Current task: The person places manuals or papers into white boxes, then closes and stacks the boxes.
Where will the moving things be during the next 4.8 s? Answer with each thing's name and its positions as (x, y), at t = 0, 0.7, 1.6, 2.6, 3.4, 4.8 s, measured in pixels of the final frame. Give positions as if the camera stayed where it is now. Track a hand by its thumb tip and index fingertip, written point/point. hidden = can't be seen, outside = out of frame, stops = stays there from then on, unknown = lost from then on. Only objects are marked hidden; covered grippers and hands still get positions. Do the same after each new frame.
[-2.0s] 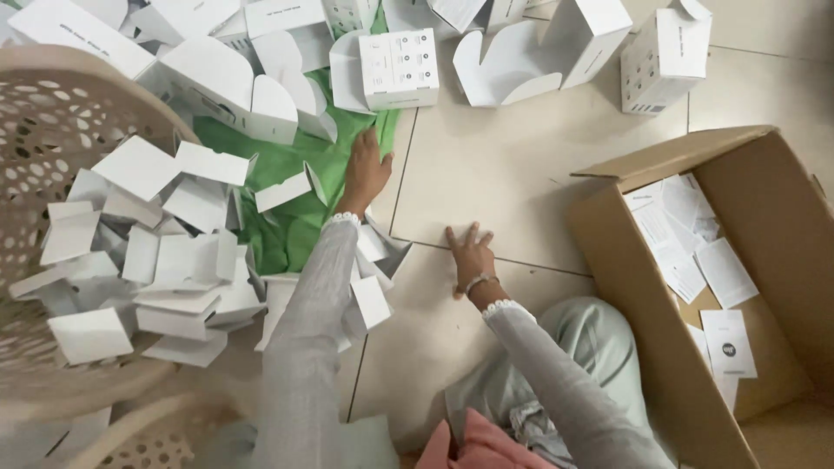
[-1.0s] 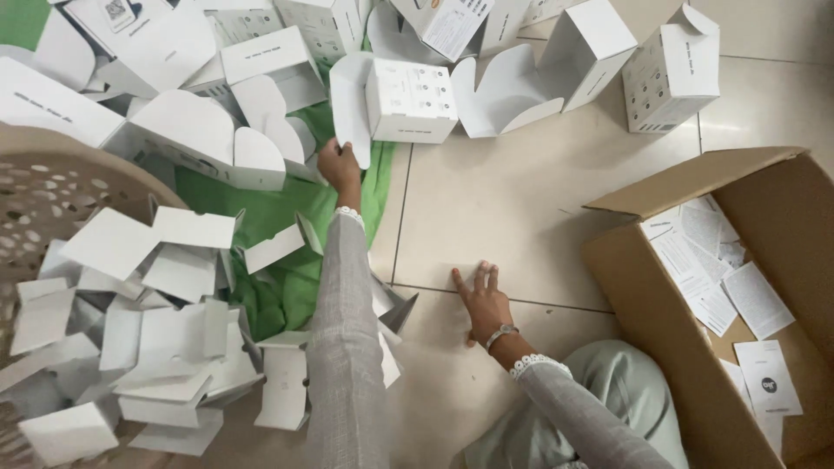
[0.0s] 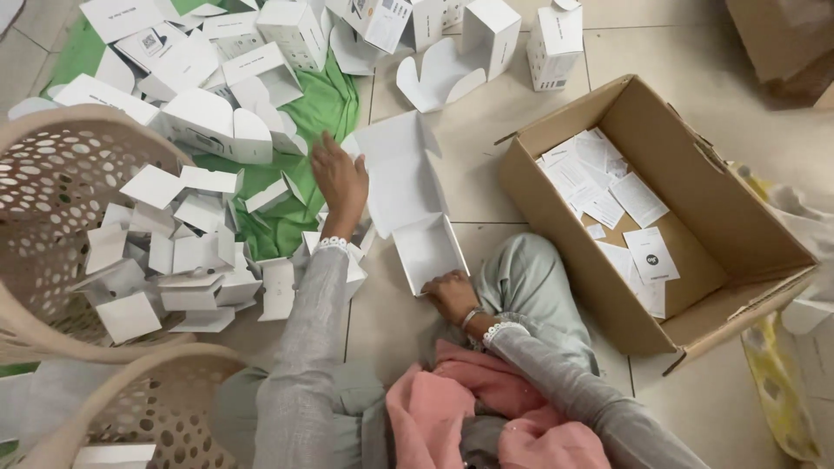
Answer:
white Jio manual with papers: hidden (588, 222) (600, 227) (569, 205) (593, 211) (424, 252)
left hand: (354, 150)/(332, 130) (612, 205)/(603, 204) (582, 218)/(580, 218) (569, 183)/(579, 202) (572, 193)/(580, 196) (403, 235)/(398, 232)
right hand: (427, 297)/(424, 292) (596, 240)/(605, 218) (628, 220)/(638, 218) (570, 197)/(570, 197) (619, 202)/(614, 200) (440, 246)/(433, 231)

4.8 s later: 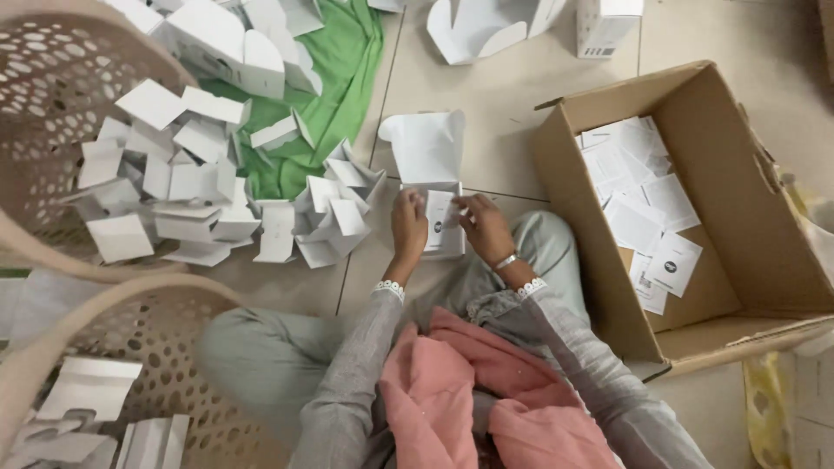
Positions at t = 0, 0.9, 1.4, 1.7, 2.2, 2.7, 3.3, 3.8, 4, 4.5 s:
white product box with flap lid: (429, 193) (429, 193) (429, 193) (429, 193) (429, 193) (429, 193) (451, 185) (453, 186) (448, 188) (448, 192)
white Jio manual with papers: (439, 220) (416, 212) (416, 212) (416, 212) hidden hidden hidden hidden hidden hidden
folded white cardboard insert: hidden hidden hidden (104, 365) (416, 203) (441, 209) (457, 202) (460, 202) (458, 207) (449, 206)
left hand: (420, 199)/(415, 194) (111, 351)/(105, 345) (79, 444)/(73, 442) (109, 379)/(98, 379) (401, 227)/(410, 222) (427, 232)/(415, 223) (436, 187)/(443, 176) (439, 193)/(445, 183) (436, 199)/(444, 187) (341, 195)/(319, 185)
right hand: (459, 218)/(454, 201) (184, 375)/(157, 365) (182, 379)/(155, 370) (190, 321)/(176, 284) (416, 238)/(443, 181) (445, 234)/(456, 209) (447, 252)/(445, 221) (435, 265)/(431, 241) (442, 260)/(436, 249) (448, 257)/(440, 250)

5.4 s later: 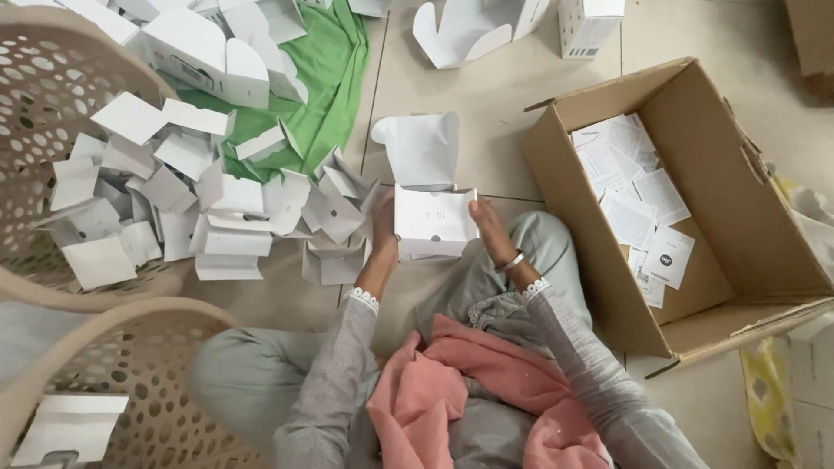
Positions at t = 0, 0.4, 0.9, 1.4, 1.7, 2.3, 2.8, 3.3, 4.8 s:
white product box with flap lid: (425, 185) (425, 185) (425, 185) (425, 185) (425, 185) (423, 188) (428, 184) (426, 195) (428, 219)
left hand: (398, 197)/(411, 194) (389, 184)/(390, 210) (399, 188)/(399, 187) (400, 196)/(403, 197) (406, 202)/(411, 197) (411, 193)/(413, 183) (416, 185)/(411, 175) (403, 192)/(399, 191) (368, 180)/(390, 182)
right hand: (473, 204)/(460, 197) (454, 214)/(451, 210) (447, 195)/(444, 194) (444, 200)/(439, 191) (444, 211)/(435, 197) (434, 244)/(437, 199) (435, 232)/(445, 193) (443, 229)/(450, 202) (492, 195)/(474, 199)

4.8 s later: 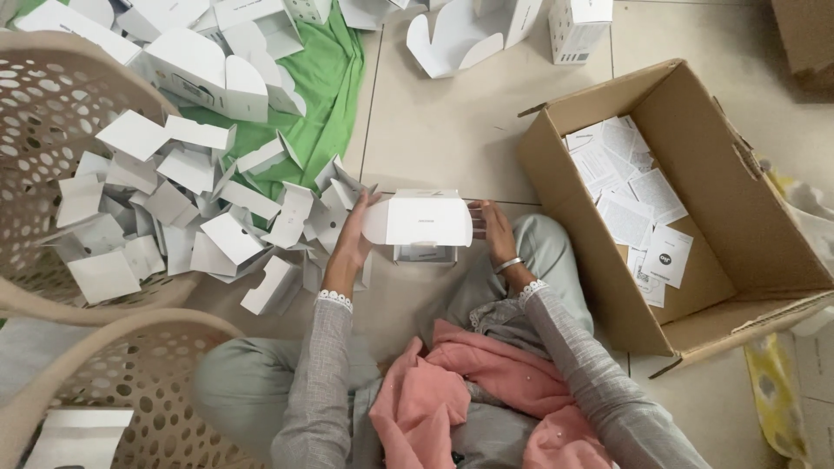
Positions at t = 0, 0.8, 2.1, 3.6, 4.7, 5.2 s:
white product box with flap lid: (425, 228) (424, 251) (436, 232) (435, 225) (442, 253) (550, 160)
left hand: (365, 192)/(387, 193) (407, 240)/(394, 227) (391, 177)/(405, 174) (401, 189)/(411, 186) (419, 230)/(425, 239) (537, 208)/(468, 165)
right hand: (488, 202)/(471, 207) (440, 236)/(442, 242) (474, 165)/(450, 178) (461, 178)/(452, 176) (462, 254)/(462, 225) (539, 216)/(535, 198)

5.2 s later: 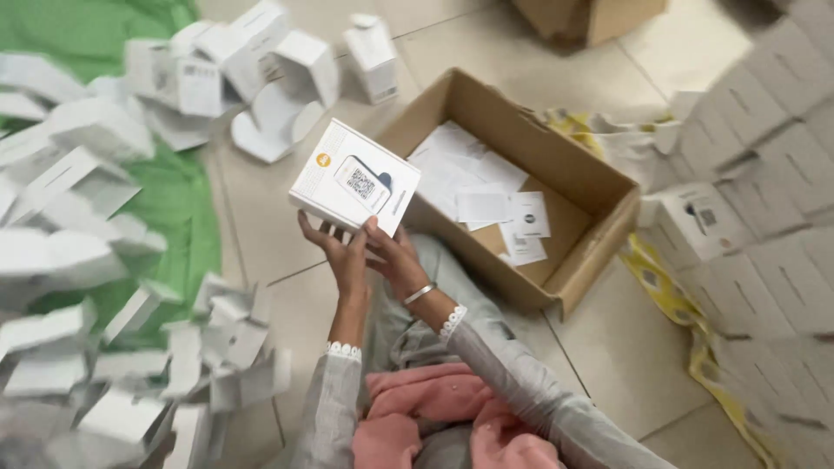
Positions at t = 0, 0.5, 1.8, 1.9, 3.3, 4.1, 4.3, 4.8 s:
white product box with flap lid: (356, 180) (695, 164) hidden hidden hidden hidden hidden hidden
white product box with flap lid: (289, 94) (289, 94) (289, 94) (289, 94) (280, 95) (272, 222) (282, 244) (299, 268)
left hand: (372, 221)/(302, 212) (513, 257)/(489, 210) (354, 272)/(318, 252) (313, 287)/(272, 272) (259, 164)/(251, 150) (161, 213)/(172, 196) (180, 203)/(160, 175) (263, 271)/(252, 256)
right hand: (372, 227)/(375, 212) (694, 200)/(679, 199) (403, 210)/(403, 194) (327, 262)/(321, 246) (314, 182)/(325, 168) (326, 273)/(321, 262) (316, 301)/(312, 291) (298, 300)/(291, 285)

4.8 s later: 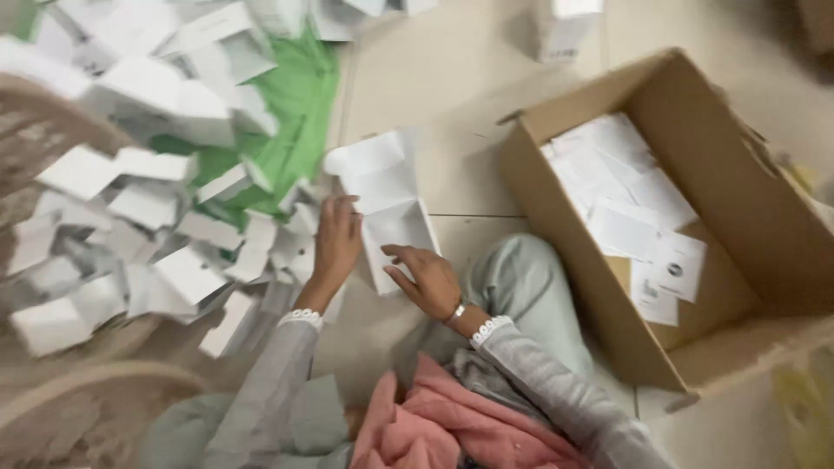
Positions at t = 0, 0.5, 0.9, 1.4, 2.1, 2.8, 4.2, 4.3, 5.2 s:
white Jio manual with papers: (623, 228) (623, 228) (601, 221) (630, 186) (618, 179) (611, 168) (586, 185) (593, 181) (560, 181)
white Jio manual: hidden hidden hidden hidden hidden (748, 158) (676, 331) stops
white Jio manual: hidden hidden hidden hidden hidden (708, 195) (649, 175) (642, 179) hidden
left hand: (359, 217)/(354, 198) (632, 178)/(631, 168) (572, 202)/(568, 206) (627, 195)/(621, 199) (583, 182)/(588, 183) (592, 157)/(628, 169) (572, 180)/(576, 181) (577, 177)/(581, 179) (542, 182)/(553, 179)
right hand: (387, 270)/(385, 250) (622, 227)/(649, 189) (606, 250)/(624, 212) (652, 192)/(654, 187) (660, 187)/(653, 183) (696, 175)/(702, 183) (669, 185)/(655, 185) (664, 187)/(650, 190) (550, 202)/(567, 191)

